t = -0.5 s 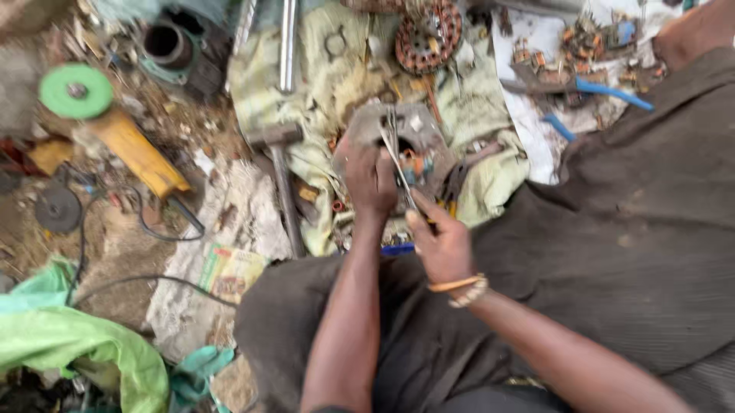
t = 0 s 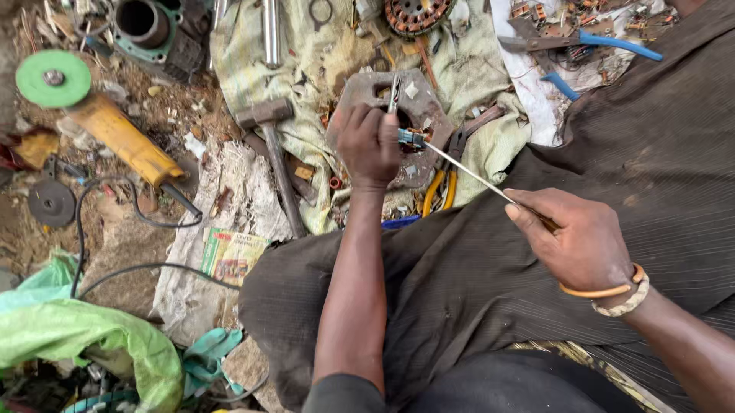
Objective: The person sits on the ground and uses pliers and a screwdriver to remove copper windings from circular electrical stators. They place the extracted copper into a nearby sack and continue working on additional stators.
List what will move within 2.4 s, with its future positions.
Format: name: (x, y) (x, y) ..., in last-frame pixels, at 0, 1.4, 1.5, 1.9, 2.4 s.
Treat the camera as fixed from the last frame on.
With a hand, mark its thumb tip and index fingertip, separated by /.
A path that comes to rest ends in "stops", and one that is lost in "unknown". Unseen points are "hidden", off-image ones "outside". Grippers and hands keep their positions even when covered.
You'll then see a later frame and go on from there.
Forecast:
long screwdriver: (496, 190) (448, 179) (468, 184) (442, 104) (469, 137)
left hand: (392, 114)/(387, 130) (381, 108)/(380, 106) (386, 117)/(383, 121) (382, 127)/(385, 134) (385, 146)/(386, 146)
right hand: (507, 210)/(509, 191) (450, 217)/(448, 183) (476, 217)/(468, 187) (470, 98)/(439, 93) (490, 150)/(491, 138)

